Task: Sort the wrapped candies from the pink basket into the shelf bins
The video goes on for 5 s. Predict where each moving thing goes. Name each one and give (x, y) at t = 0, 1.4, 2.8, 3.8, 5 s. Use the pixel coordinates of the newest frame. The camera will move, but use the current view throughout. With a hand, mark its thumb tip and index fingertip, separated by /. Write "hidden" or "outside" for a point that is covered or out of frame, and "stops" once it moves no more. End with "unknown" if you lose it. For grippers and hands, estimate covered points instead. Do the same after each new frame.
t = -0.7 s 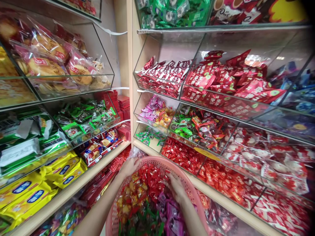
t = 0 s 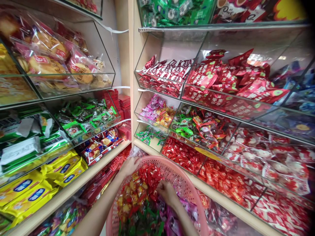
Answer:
handful of red wrapped candies: hidden (172, 150) (162, 172) hidden hidden
right hand: (159, 189)/(158, 192) (173, 157)/(168, 148) (163, 164)/(161, 161) (147, 167)/(148, 164) (149, 168)/(151, 166)

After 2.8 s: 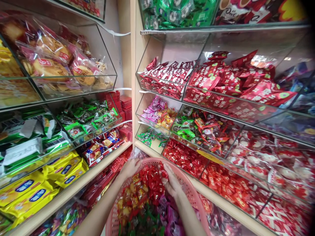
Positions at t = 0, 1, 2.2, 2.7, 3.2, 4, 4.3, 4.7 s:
right hand: (164, 166)/(162, 163) (147, 169)/(149, 167) (150, 170)/(152, 168) (151, 165)/(153, 164) (157, 170)/(157, 165) (156, 160)/(159, 166) (155, 163)/(154, 169) (154, 163)/(153, 166)

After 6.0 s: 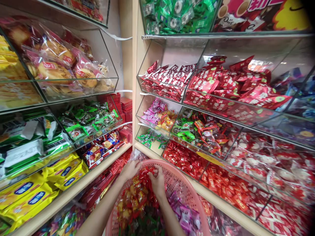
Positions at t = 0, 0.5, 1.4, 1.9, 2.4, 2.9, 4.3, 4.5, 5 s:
handful of red wrapped candies: hidden hidden (180, 156) (180, 157) (185, 156) (162, 182) hidden hidden hidden
right hand: (150, 172)/(154, 166) (169, 161)/(170, 156) (176, 163)/(179, 155) (178, 164)/(178, 157) (184, 155)/(183, 150) (162, 177)/(160, 171) (158, 189)/(157, 182) (158, 188)/(157, 180) (161, 183)/(164, 177)

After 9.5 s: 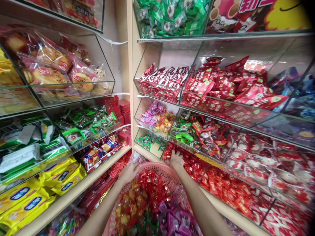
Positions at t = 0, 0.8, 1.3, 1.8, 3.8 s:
handful of red wrapped candies: (174, 154) (175, 155) (179, 158) (167, 181) hidden
right hand: (167, 161)/(173, 151) (173, 156)/(174, 152) (179, 151)/(178, 151) (166, 177)/(166, 173) (171, 177)/(170, 177)

